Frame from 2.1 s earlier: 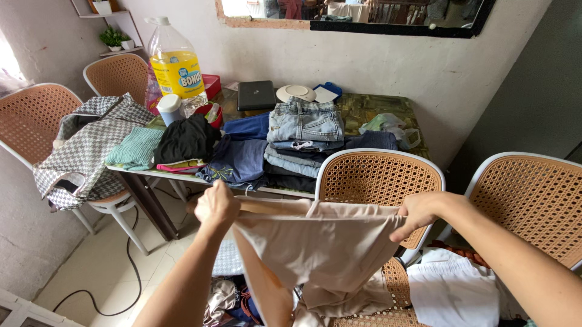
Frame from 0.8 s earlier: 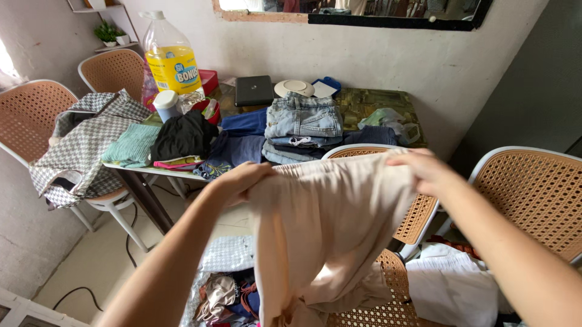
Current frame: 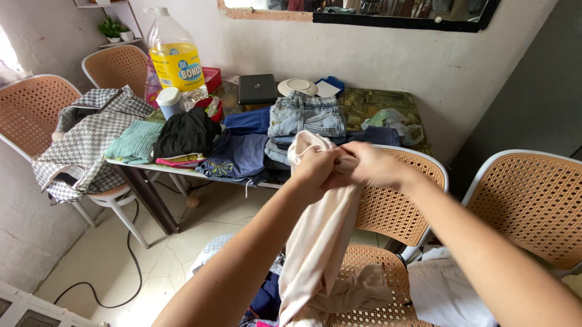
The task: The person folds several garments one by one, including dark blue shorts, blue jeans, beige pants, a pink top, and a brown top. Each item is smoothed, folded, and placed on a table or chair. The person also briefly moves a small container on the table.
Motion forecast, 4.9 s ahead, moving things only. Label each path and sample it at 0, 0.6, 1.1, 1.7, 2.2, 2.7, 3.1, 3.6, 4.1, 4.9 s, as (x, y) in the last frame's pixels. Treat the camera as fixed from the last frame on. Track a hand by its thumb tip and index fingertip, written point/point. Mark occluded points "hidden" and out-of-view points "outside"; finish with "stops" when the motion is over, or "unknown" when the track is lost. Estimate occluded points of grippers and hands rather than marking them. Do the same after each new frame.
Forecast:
beige pants: (318, 241) (336, 230) (328, 240) (312, 204) (306, 182) (299, 164) (301, 151) (318, 163) (316, 173) (427, 187)
left hand: (339, 148)/(339, 157) (343, 138)/(367, 150) (301, 177)/(320, 183) (282, 243)/(289, 245) (257, 207)/(271, 210) (206, 164)/(216, 167) (230, 190)/(232, 179) (237, 196)/(242, 195) (246, 208)/(236, 191) (367, 276)/(365, 268)
right hand: (335, 188)/(333, 163) (364, 170)/(360, 164) (333, 190)/(324, 177) (320, 130)/(318, 121) (363, 105)/(361, 97) (382, 107)/(378, 87) (386, 77)/(370, 59) (377, 73)/(373, 54) (401, 74)/(384, 57) (525, 88)/(517, 79)

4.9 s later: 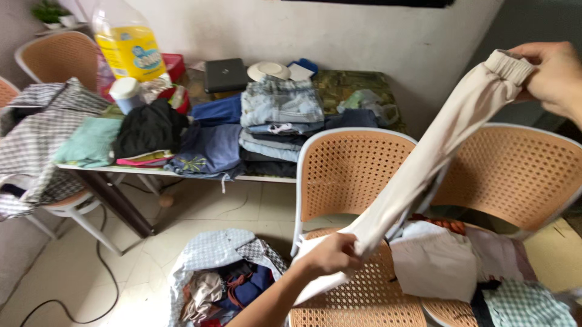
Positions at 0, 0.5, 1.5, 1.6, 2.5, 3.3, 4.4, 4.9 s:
beige pants: (414, 173) (425, 153) (368, 291) (369, 287) (377, 298) (354, 289) (318, 290) (320, 272)
left hand: (357, 266)/(355, 258) (358, 241)/(363, 236) (282, 310)/(283, 310) (279, 309)/(279, 308) (321, 289)/(307, 289) (296, 277)/(288, 271) (290, 303)/(293, 292) (320, 286)/(315, 266)
right hand: (507, 68)/(499, 59) (547, 58)/(535, 61) (363, 261)/(352, 258) (342, 271)/(328, 272) (428, 293)/(431, 287) (417, 315)/(436, 307) outside (340, 281)/(334, 229)

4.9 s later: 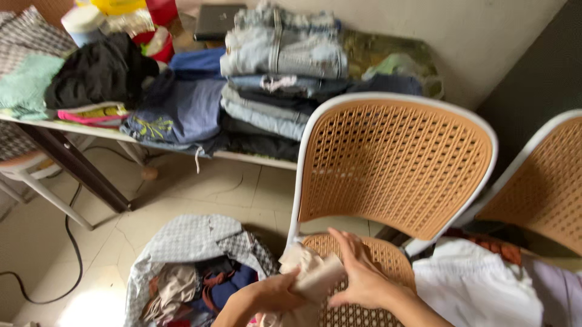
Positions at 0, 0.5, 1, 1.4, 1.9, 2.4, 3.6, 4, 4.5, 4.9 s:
beige pants: (307, 286) (296, 244) (168, 170) (112, 110) (174, 90) (183, 100) (178, 94) stops
small bright pink garment: (230, 323) (230, 323) (230, 323) (230, 323) (230, 323) (230, 323) (230, 323) (230, 323) (230, 323) (245, 317)
left hand: (305, 302)/(303, 273) (275, 255)/(294, 231) (178, 156)/(181, 165) (141, 132)/(150, 135) (183, 42)/(186, 57) (168, 133)/(166, 131) (167, 109)/(170, 97) (155, 235)/(152, 226) (199, 320)/(202, 320) outside
right hand: (334, 303)/(332, 229) (326, 256)/(320, 232) (219, 141)/(233, 128) (154, 155)/(104, 98) (215, 75)/(213, 47) (231, 150)/(221, 129) (170, 175)/(176, 173) (220, 274)/(220, 262) (234, 305)/(241, 296) (240, 304)/(244, 292)

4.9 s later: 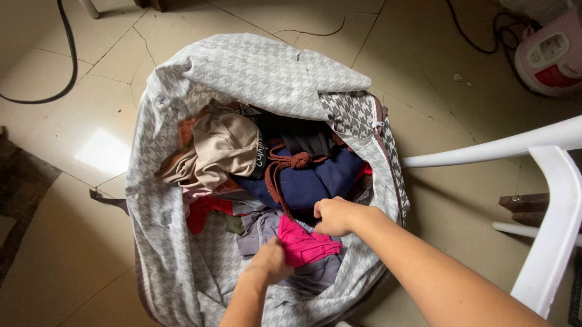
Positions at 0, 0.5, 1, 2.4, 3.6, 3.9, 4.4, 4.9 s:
small bright pink garment: (306, 243) (320, 176) hidden hidden outside outside outside outside
left hand: (287, 266)/(280, 254) (310, 131)/(295, 126) unknown
right hand: (315, 232)/(319, 215) (309, 209)/(306, 189) unknown

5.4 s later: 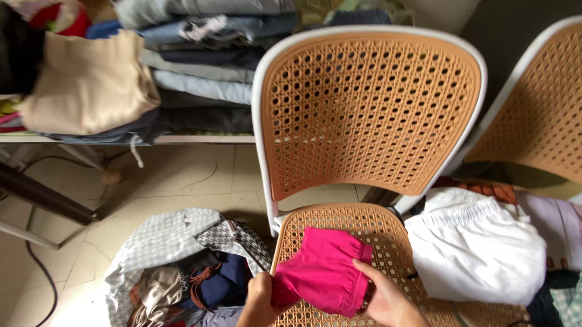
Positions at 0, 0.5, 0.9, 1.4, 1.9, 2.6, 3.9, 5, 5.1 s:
small bright pink garment: (326, 271) (317, 284) (227, 234) (123, 202) (75, 104) outside outside (49, 9) (31, 4)
lavender container with white lid: outside outside outside outside outside outside outside (47, 41) (49, 40)
left hand: (269, 276)/(280, 277) (284, 260)/(294, 259) (166, 233)/(202, 217) (66, 184)/(118, 173) (1, 93)/(57, 79) outside (14, 62)/(20, 43) (64, 52)/(53, 57) (61, 52)/(63, 59)
right hand: (356, 262)/(341, 264) (353, 259)/(336, 258) (291, 224)/(273, 220) (194, 185)/(163, 206) (160, 87)/(147, 96) (63, 14)/(77, 27) outside outside outside

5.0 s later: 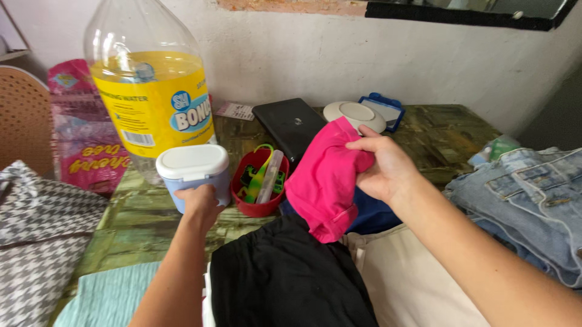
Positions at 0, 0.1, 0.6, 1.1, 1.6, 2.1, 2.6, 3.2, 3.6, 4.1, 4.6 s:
small bright pink garment: (326, 179) (318, 179) (161, 175) (145, 208) (150, 228) stops
lavender container with white lid: (195, 176) (196, 174) (207, 177) stops
left hand: (213, 187)/(182, 188) (212, 188)/(192, 188) (87, 183)/(176, 175) (113, 211)/(123, 189) (113, 219)/(93, 206) (251, 260)/(252, 244) outside outside outside outside outside
right hand: (352, 144)/(356, 123) (340, 141)/(343, 118) (209, 136)/(229, 114) (201, 198)/(220, 186) (256, 174)/(250, 170) (390, 285)/(374, 279) outside outside outside outside outside

